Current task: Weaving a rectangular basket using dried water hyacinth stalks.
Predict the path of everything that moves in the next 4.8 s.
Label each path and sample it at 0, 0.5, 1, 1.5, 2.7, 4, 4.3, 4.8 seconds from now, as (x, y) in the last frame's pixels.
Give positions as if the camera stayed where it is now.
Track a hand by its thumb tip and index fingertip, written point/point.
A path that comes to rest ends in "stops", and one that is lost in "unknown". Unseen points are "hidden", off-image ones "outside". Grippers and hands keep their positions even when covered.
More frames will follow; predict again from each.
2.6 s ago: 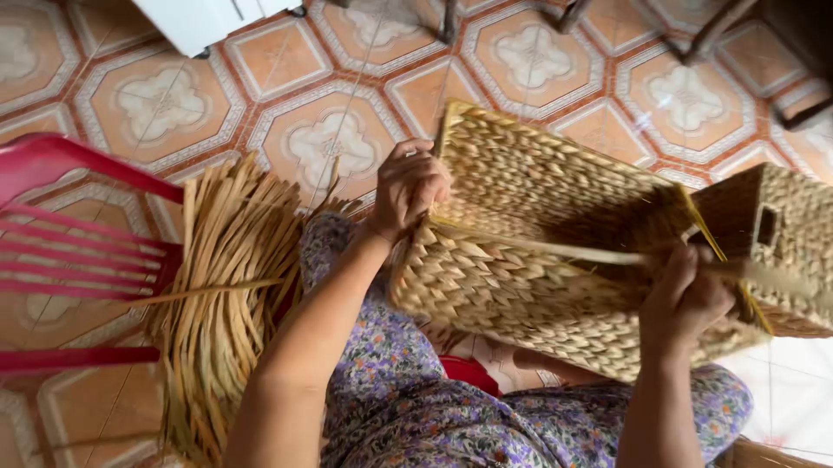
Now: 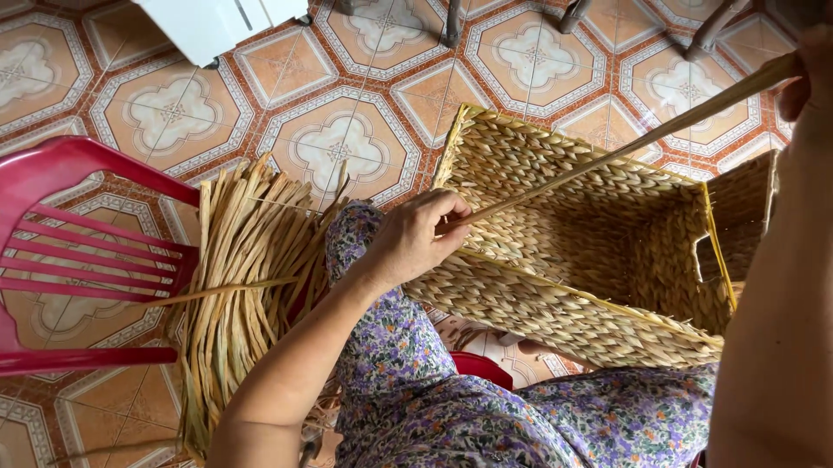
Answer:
rectangular woven basket with yellow wire rim: (579, 241) (592, 245) (578, 230) (575, 230) (569, 221) (570, 224) (569, 224) (574, 228)
long dried water hyacinth stalk: (638, 143) (679, 147) (600, 148) (536, 218) (523, 251) (539, 253) (531, 249) (515, 227)
left hand: (469, 229)/(461, 219) (495, 232)/(491, 226) (429, 240)/(424, 223) (426, 251)/(427, 239) (432, 246)/(424, 227) (424, 257)/(425, 235) (425, 246)/(427, 235) (429, 241)/(431, 236)

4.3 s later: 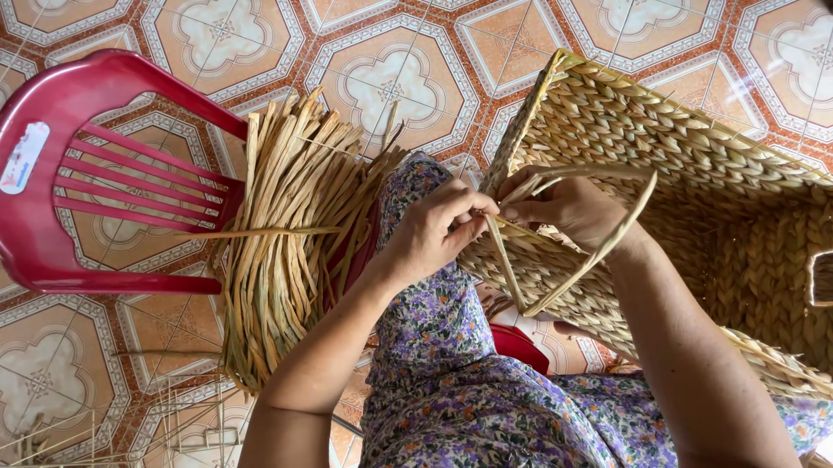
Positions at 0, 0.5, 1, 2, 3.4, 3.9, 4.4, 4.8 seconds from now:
long dried water hyacinth stalk: (612, 242) (594, 213) (597, 207) (468, 338) (686, 146) (720, 109) (650, 177) (623, 164)
right hand: (507, 215)/(502, 203) (511, 207)/(507, 199) (499, 251)/(505, 227) (502, 319)/(472, 301) unknown

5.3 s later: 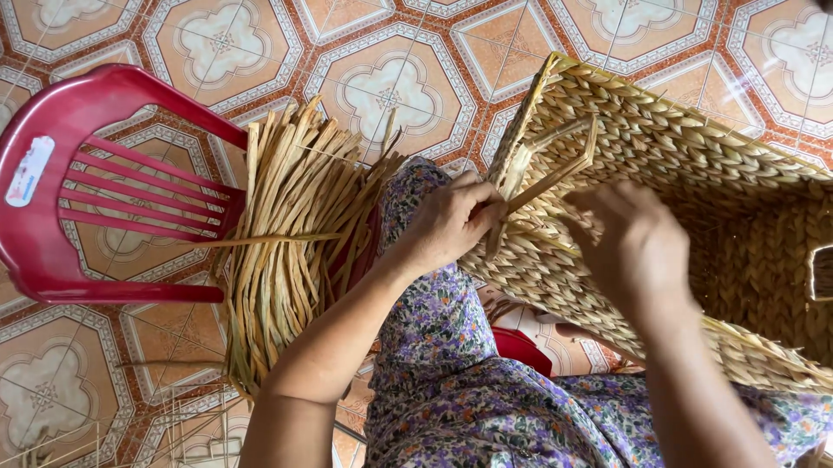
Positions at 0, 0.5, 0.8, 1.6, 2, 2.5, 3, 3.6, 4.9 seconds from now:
rectangular woven basket with yellow wire rim: (677, 218) (668, 219) (675, 226) (668, 220) (665, 222) (664, 216) (654, 232) (647, 230) (674, 231)
long dried water hyacinth stalk: (579, 159) (505, 339) (488, 350) (673, 266) (628, 76) (682, 142) (662, 149) (634, 142) (523, 356)
left hand: (503, 210)/(495, 211) (501, 206)/(493, 205) (500, 206)/(491, 205) (504, 232)/(514, 217) (512, 217)/(504, 212) (520, 233)/(516, 216) (519, 233)/(508, 216) (511, 233)/(504, 216) (510, 208)/(503, 206)
right hand: (553, 223)/(569, 199) (518, 426)/(509, 416) (482, 296)/(474, 274) (817, 297)/(793, 292) outside (677, 89)/(652, 110) (639, 107)/(622, 123) (614, 109)/(599, 123) (518, 303)/(506, 273)

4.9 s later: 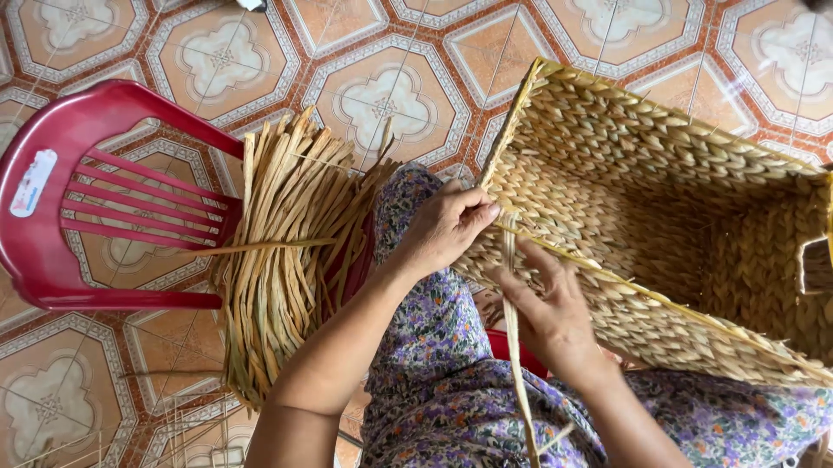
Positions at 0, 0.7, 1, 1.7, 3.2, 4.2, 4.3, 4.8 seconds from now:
long dried water hyacinth stalk: (514, 351) (482, 333) (639, 171) (662, 83) (551, 138) (525, 349) (561, 310) (571, 337)
left hand: (496, 206)/(490, 204) (494, 220)/(505, 215) (481, 218)/(500, 216) (504, 227)/(493, 214) (514, 239)/(496, 210) (501, 211)/(488, 206) (502, 211)/(491, 202) (484, 213)/(508, 217)
right hand: (508, 299)/(494, 269) (487, 419)/(477, 386) (783, 157)/(719, 161) (721, 32)/(698, 50) (548, 186)/(556, 181) (509, 299)/(496, 277) (550, 319)/(535, 302) (633, 398)/(611, 385)

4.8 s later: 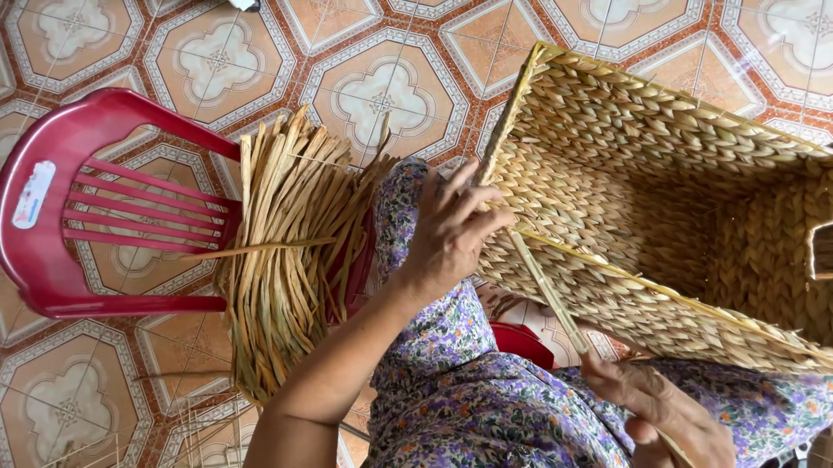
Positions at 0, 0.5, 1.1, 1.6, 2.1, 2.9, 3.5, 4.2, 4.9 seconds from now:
rectangular woven basket with yellow wire rim: (664, 208) (654, 210) (662, 211) (642, 222) (673, 213) (664, 214) (672, 214) (663, 218) (650, 219)
long dried water hyacinth stalk: (573, 335) (603, 91) (639, 127) (617, 144) (557, 166) (520, 356) (565, 328) (643, 118) (591, 142)
left hand: (483, 213)/(507, 216) (513, 218)/(501, 219) (520, 235)/(509, 221) (519, 231)/(512, 213) (515, 225)/(506, 219) (513, 210)/(498, 214) (510, 235)/(511, 226) (512, 238)/(516, 219) (518, 236)/(508, 218)
right hand: (636, 396)/(614, 383) (692, 21)/(677, 36) (680, 89)/(651, 104) (618, 115)/(602, 130) (544, 198)/(542, 196) (555, 353)/(539, 317) (567, 339)/(550, 324) (689, 69)/(717, 28) (629, 89)/(606, 110)

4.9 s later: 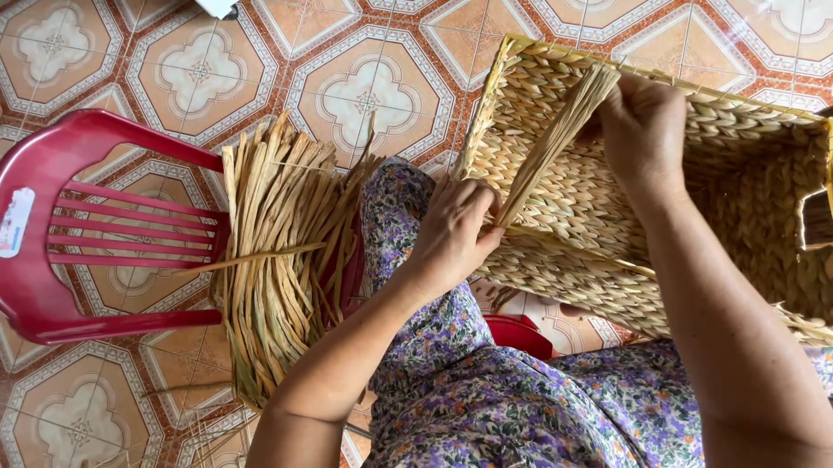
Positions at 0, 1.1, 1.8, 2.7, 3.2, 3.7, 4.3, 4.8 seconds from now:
rectangular woven basket with yellow wire rim: (631, 202) (659, 195) (649, 196) (653, 197) (638, 197) (644, 193) (632, 199) (654, 193)
long dried water hyacinth stalk: (566, 127) (519, 163) (525, 339) (534, 354) (572, 80) (596, 131) (575, 134) (528, 181)
left hand: (503, 227)/(490, 210) (507, 217)/(495, 211) (509, 211)/(498, 199) (499, 227)/(512, 222) (513, 206)/(499, 216) (524, 238)/(505, 222) (518, 238)/(504, 214) (505, 230)/(502, 215)
right hand: (598, 71)/(579, 94) (546, 184)/(556, 158) (564, 333)/(545, 306) (527, 359)/(518, 336) (604, 21)/outside (635, 87)/(609, 101) (607, 97)/(584, 115) (547, 160)/(536, 176)

